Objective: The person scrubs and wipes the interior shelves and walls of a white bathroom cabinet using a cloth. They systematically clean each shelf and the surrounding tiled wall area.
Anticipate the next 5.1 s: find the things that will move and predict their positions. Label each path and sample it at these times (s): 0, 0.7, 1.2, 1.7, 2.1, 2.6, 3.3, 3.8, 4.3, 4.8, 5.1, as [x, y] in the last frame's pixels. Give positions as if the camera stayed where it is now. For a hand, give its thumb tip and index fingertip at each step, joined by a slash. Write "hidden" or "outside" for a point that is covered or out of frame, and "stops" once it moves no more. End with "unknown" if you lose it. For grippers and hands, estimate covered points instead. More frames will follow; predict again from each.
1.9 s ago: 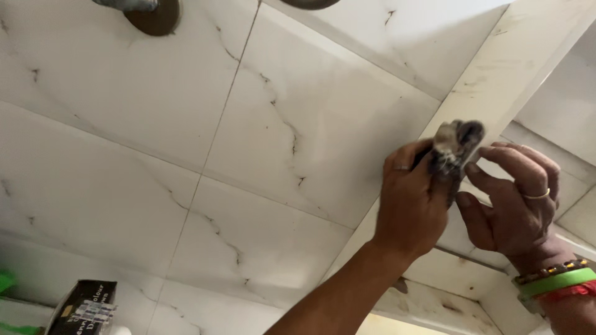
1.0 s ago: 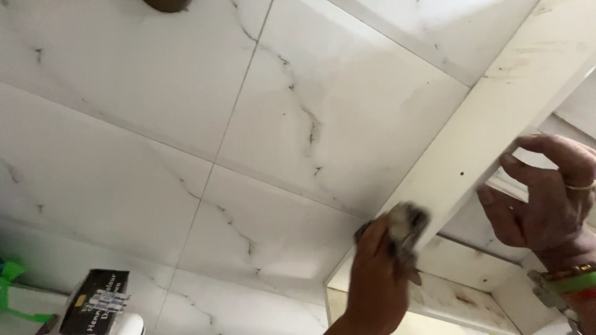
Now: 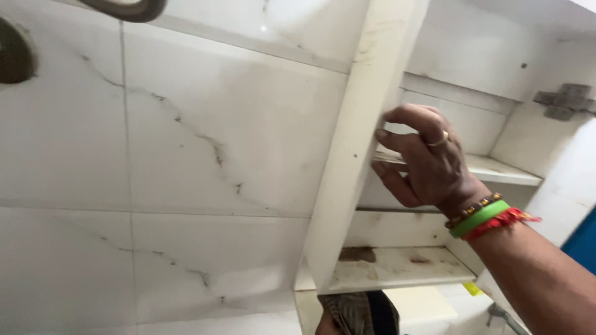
dark striped cleaning cloth: [360, 314] outside [382, 327] [370, 308] [362, 312] [344, 305] [399, 301] [369, 308] [408, 304] [364, 310] [403, 301]
left hand: [357, 298]/[356, 283] [381, 331]/[383, 322] [363, 315]/[376, 288] [353, 320]/[376, 293] [357, 320]/[381, 294] [357, 325]/[379, 300] [353, 320]/[380, 297] [356, 319]/[384, 294] outside/[311, 322] outside/[287, 323] outside/[291, 323]
right hand: [377, 156]/[382, 136] outside/[406, 321] [400, 314]/[373, 300] [402, 295]/[380, 272] [383, 302]/[377, 292] [382, 306]/[371, 287] [454, 293]/[416, 261] [379, 298]/[374, 284] [393, 312]/[392, 307] [365, 333]/[356, 316] [389, 318]/[387, 306]

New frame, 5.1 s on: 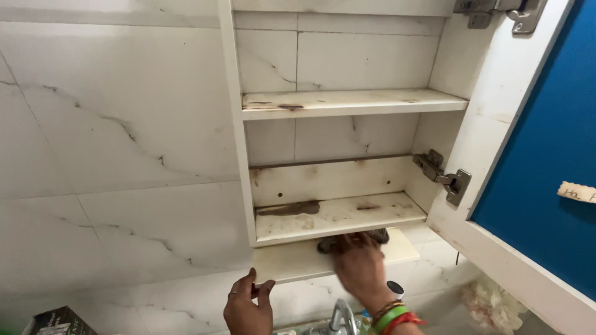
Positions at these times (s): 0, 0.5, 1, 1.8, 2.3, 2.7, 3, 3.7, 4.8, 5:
dark striped cleaning cloth: [352, 241] [316, 254] [283, 259] [292, 259] [355, 244] [313, 253] [379, 236] [357, 232] [322, 235] [341, 232]
left hand: [269, 283]/[253, 273] [272, 279]/[260, 268] [253, 288]/[255, 276] [261, 290]/[261, 272] [272, 281]/[269, 273] [275, 284]/[273, 273] [271, 280]/[269, 274] [287, 262]/[294, 249] [315, 236]/[323, 236] [312, 234]/[324, 233]
right hand: [338, 257]/[338, 247] [317, 273]/[309, 265] [276, 286]/[267, 278] [290, 286]/[279, 277] [349, 256]/[334, 252] [312, 260]/[304, 245] [362, 245]/[359, 234] [351, 227]/[357, 225] [286, 221]/[287, 214] [305, 217]/[321, 204]

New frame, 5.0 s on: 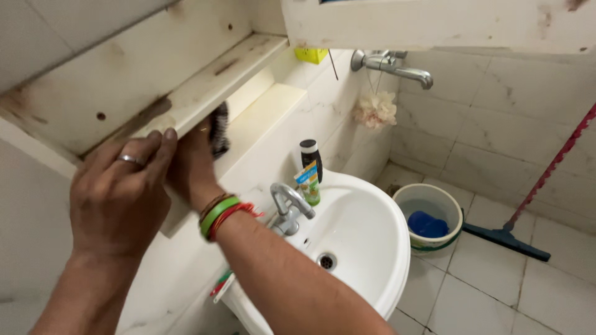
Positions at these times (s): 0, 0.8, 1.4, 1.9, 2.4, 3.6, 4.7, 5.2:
dark striped cleaning cloth: [217, 130] [245, 100] [239, 107] [211, 128] [222, 126] [279, 88] [223, 138] [242, 115]
left hand: [156, 141]/[172, 130] [143, 140]/[162, 133] [145, 134]/[165, 130] [147, 137]/[162, 130] [144, 145]/[167, 131] [186, 158]/[176, 136] [160, 143]/[172, 131] [161, 146]/[169, 133]
right hand: [160, 140]/[169, 112] [191, 106]/[193, 86] [187, 118]/[190, 90] [144, 149]/[149, 125] [168, 150]/[169, 113] [227, 94]/[232, 80] [137, 161]/[158, 122] [177, 115]/[188, 93]

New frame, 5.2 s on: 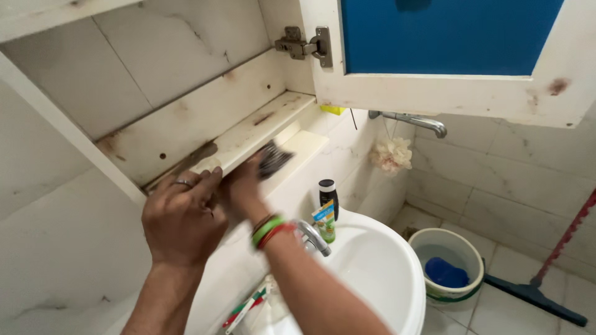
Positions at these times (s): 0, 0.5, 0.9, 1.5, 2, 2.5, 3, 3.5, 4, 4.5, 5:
dark striped cleaning cloth: [270, 160] [244, 183] [269, 147] [220, 189] [208, 205] [190, 222] [177, 235] [176, 234] [174, 236] [250, 183] [295, 126]
left hand: [213, 186]/[219, 176] [219, 184]/[217, 178] [210, 247]/[213, 222] [206, 246]/[214, 240] [204, 244]/[158, 248] [181, 258]/[138, 259] [197, 252]/[135, 268] [203, 248]/[136, 260] [200, 250]/[136, 265] [219, 239]/[185, 232] [221, 255]/[213, 248]
right hand: [217, 159]/[227, 141] [188, 200]/[196, 174] [228, 154]/[230, 139] [252, 214]/[215, 207] [219, 252]/[182, 237] [192, 266]/[159, 262] [208, 249]/[161, 254] [204, 250]/[163, 256] [199, 264]/[165, 256] [234, 217]/[226, 205] [281, 132]/[285, 126]

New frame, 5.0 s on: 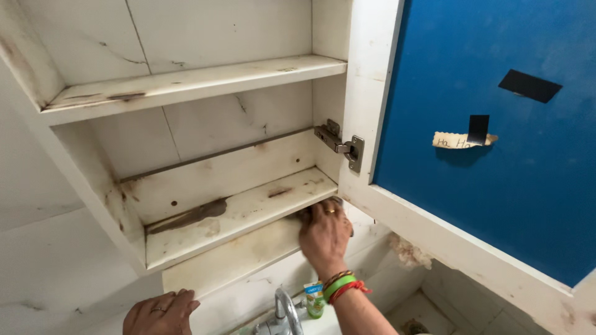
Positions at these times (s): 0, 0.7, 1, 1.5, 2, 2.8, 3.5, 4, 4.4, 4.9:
dark striped cleaning cloth: [321, 212] [305, 266] [342, 254] [290, 213] [317, 199] [174, 68] [278, 70] [196, 75] outside hidden
left hand: [191, 307]/[188, 295] [207, 293]/[208, 278] [237, 274]/[237, 260] [272, 248]/[275, 234] unknown
right hand: [305, 213]/[312, 207] [309, 256]/[307, 260] [337, 253]/[349, 244] [274, 236]/[274, 219] [350, 188]/[355, 185] [195, 90]/[173, 72] [307, 88]/[286, 86] [228, 100]/[209, 100] outside unknown

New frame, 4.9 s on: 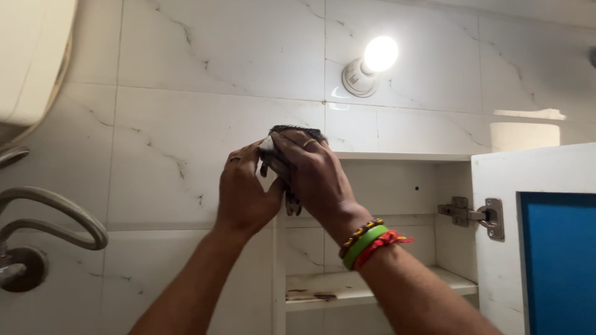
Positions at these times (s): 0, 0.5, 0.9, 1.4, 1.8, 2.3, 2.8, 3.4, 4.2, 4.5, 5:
dark striped cleaning cloth: [284, 158] [298, 171] [343, 183] [299, 185] [394, 162] [307, 190] [343, 183] [407, 175] [356, 186] [367, 182] [382, 196]
left hand: [280, 178]/[267, 137] [301, 188]/[273, 134] [297, 186]/[278, 145] [282, 168]/[277, 144] [278, 168]/[271, 139] [283, 174]/[269, 146] [277, 172]/[271, 143] [278, 175]/[293, 157] [280, 177]/[298, 160] [288, 174]/[298, 158] [377, 201]/[354, 180]
right hand: [282, 159]/[275, 138] [297, 163]/[288, 153] [349, 163]/[342, 155] [303, 166]/[291, 153] [386, 163]/[383, 158] [310, 170]/[301, 155] [333, 160]/[326, 150] [399, 164]/[395, 156] [354, 164]/[351, 156] [371, 145]/[368, 141] [386, 159]/[376, 168]

